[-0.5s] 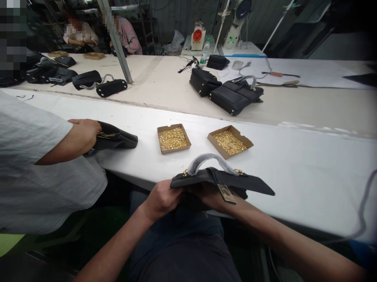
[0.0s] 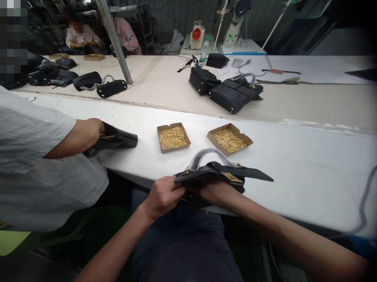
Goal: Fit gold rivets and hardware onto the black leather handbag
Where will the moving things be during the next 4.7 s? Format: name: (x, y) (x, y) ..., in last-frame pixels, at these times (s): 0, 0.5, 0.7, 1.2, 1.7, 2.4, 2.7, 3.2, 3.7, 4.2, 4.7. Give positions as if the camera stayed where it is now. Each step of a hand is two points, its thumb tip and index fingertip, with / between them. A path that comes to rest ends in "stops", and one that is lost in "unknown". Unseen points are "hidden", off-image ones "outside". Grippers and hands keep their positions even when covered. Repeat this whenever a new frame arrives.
left hand: (181, 191)/(182, 195) (181, 189)/(178, 198) (181, 189)/(182, 193) (181, 188)/(181, 193) (182, 186)/(184, 190) (182, 186)/(187, 185) (182, 188)/(183, 188) (181, 188)/(190, 189) (182, 189)/(191, 191) (180, 191)/(190, 191) (176, 189)/(187, 190)
right hand: (190, 185)/(187, 186) (192, 184)/(189, 185) (196, 187)/(190, 183) (196, 193)/(189, 186) (196, 192)/(189, 191) (197, 191)/(189, 179) (198, 189)/(188, 188) (199, 190)/(191, 185) (200, 192)/(190, 186) (197, 194)/(188, 187) (196, 194)/(189, 189)

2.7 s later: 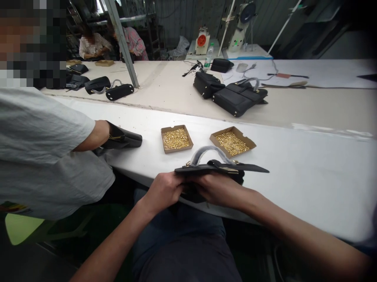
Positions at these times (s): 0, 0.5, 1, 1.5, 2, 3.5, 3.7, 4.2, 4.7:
black leather handbag with wrapped handle: (213, 173) (215, 178) (216, 179) (215, 181) (215, 181) (211, 188) (212, 189) (212, 189) (214, 182)
left hand: (182, 185)/(184, 185) (182, 185)/(190, 186) (183, 186)/(191, 188) (181, 187)/(190, 187) (177, 186)/(188, 187) (174, 189)/(193, 181) (174, 188)/(194, 182) (177, 187)/(188, 184) (178, 183)/(187, 180)
right hand: (198, 186)/(189, 185) (199, 188)/(191, 183) (200, 189)/(190, 183) (197, 191)/(189, 185) (196, 191)/(189, 186) (232, 140)/(230, 140) (235, 138)/(232, 138) (248, 138)/(249, 136) (223, 208)/(206, 209)

